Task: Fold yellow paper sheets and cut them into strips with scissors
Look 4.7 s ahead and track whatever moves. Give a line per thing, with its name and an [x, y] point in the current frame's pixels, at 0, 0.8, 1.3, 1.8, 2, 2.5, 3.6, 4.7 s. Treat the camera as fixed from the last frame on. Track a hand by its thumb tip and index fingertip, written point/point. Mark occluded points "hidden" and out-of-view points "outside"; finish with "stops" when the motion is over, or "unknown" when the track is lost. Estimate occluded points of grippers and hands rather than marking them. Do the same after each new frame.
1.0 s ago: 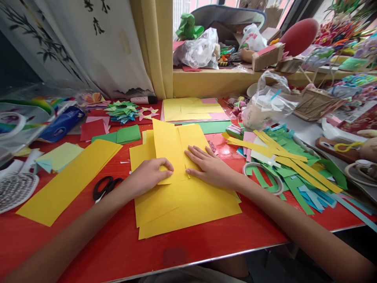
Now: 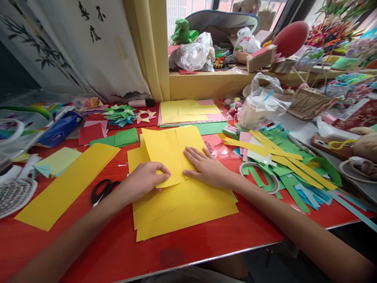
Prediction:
yellow paper strip: [164, 156] [163, 148] [207, 159] [200, 152] [199, 151] [196, 151] [195, 155] [185, 132]
yellow paper strip: [151, 203] [151, 203] [151, 203] [151, 203] [151, 182] [167, 167] [195, 152] hidden
left hand: [169, 175]/[169, 178] [163, 165]/[165, 168] [190, 196]/[195, 196] [142, 156]/[139, 147] [142, 158]/[138, 150] [155, 140]/[158, 135] [183, 124]/[179, 130] [155, 129]/[156, 122]
right hand: [184, 173]/[183, 151] [185, 168]/[182, 151] [192, 160]/[182, 160] [204, 145]/[205, 150] [204, 143]/[201, 144] [201, 143]/[201, 135] [199, 152]/[207, 134] [213, 137]/[211, 126]

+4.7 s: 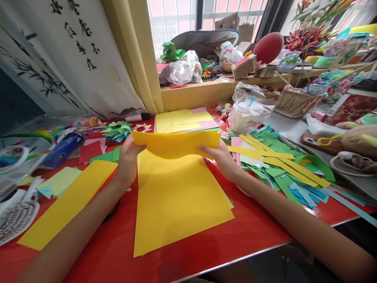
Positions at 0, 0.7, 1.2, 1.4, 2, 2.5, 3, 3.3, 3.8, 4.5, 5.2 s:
yellow paper strip: [176, 144] [170, 157] [174, 141] [172, 140] [153, 172] [186, 148] [174, 152] [175, 154] [175, 155] [172, 147] [147, 179]
long yellow paper strip: [71, 203] [71, 203] [72, 204] [68, 206] [100, 174] [166, 170] hidden hidden hidden hidden hidden
left hand: [148, 144]/[148, 137] [113, 136]/[110, 125] [83, 199]/[64, 200] [84, 195]/[68, 196] [91, 157]/[102, 151] [145, 132]/[153, 136] [154, 158]/[152, 142] [153, 161]/[151, 144] [150, 159]/[150, 147] [150, 156]/[148, 150] [152, 160]/[151, 167]
right hand: [202, 146]/[201, 135] [200, 154]/[192, 150] [205, 143]/[203, 143] [204, 144]/[202, 146] [197, 152]/[190, 147] [211, 140]/[207, 135] [207, 145]/[210, 125] [208, 145]/[204, 139] [208, 146]/[205, 137] [209, 143]/[203, 138] [197, 150]/[188, 146]

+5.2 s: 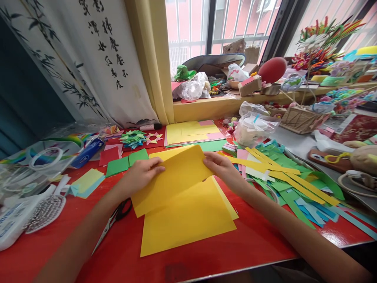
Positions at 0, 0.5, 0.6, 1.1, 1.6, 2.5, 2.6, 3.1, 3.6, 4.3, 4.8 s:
yellow paper strip: [172, 178] [99, 202] [101, 208] [105, 207] stops
large yellow paper sheet: [184, 204] [184, 204] [184, 204] [184, 204] [184, 204] [184, 204] [184, 204] [184, 204] [184, 204] [179, 186] [183, 182]
left hand: [165, 166]/[163, 172] [100, 186]/[96, 186] [100, 190]/[97, 191] [139, 193]/[140, 181] [170, 206]/[170, 189] [170, 207]/[171, 189] [171, 207]/[171, 189] [170, 206]/[170, 189] [182, 254]/[187, 214] [173, 226]/[181, 220] [169, 225]/[179, 215]
right hand: [205, 160]/[197, 156] [200, 181]/[192, 175] [199, 184]/[193, 173] [191, 195]/[186, 176] [173, 180]/[172, 168] [200, 183]/[207, 165] [208, 180]/[219, 165] [204, 167]/[206, 161] [205, 168]/[204, 165] [210, 162]/[210, 169] [206, 170]/[202, 161]

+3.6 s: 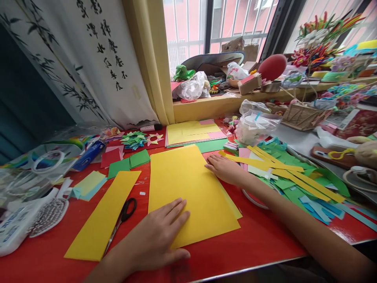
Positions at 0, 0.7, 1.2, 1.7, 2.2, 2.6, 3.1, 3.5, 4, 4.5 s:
large yellow paper sheet: [184, 193] [181, 186] [185, 182] [190, 175] [184, 190] [183, 191] [194, 191] [198, 185] [199, 182] [198, 181]
left hand: [186, 255]/[190, 215] [176, 227]/[184, 221] [172, 226]/[182, 216] [169, 224]/[182, 214] [172, 222]/[179, 225] [164, 229]/[172, 236] [174, 190]/[164, 198] [196, 169]/[190, 175] [195, 165]/[191, 168] [195, 164]/[193, 166]
right hand: [207, 168]/[206, 165] [212, 162]/[211, 169] [207, 170]/[204, 161] [217, 164]/[209, 154] [206, 172]/[200, 160] [228, 214]/[212, 196] [240, 258]/[229, 225] [244, 260]/[236, 222] [242, 254]/[231, 225] [241, 257]/[232, 225]

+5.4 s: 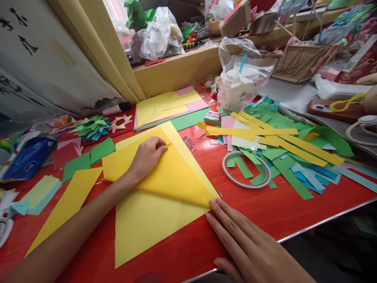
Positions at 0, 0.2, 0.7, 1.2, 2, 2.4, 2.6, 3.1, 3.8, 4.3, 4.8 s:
right hand: [216, 254]/[208, 218] [217, 253]/[209, 217] [217, 253]/[207, 218] [218, 252]/[210, 217] [217, 257]/[213, 218] [222, 265]/[217, 222] [203, 248]/[202, 204] [161, 256]/[165, 200] [166, 262]/[171, 203] [189, 267]/[190, 217] [202, 280]/[202, 224]

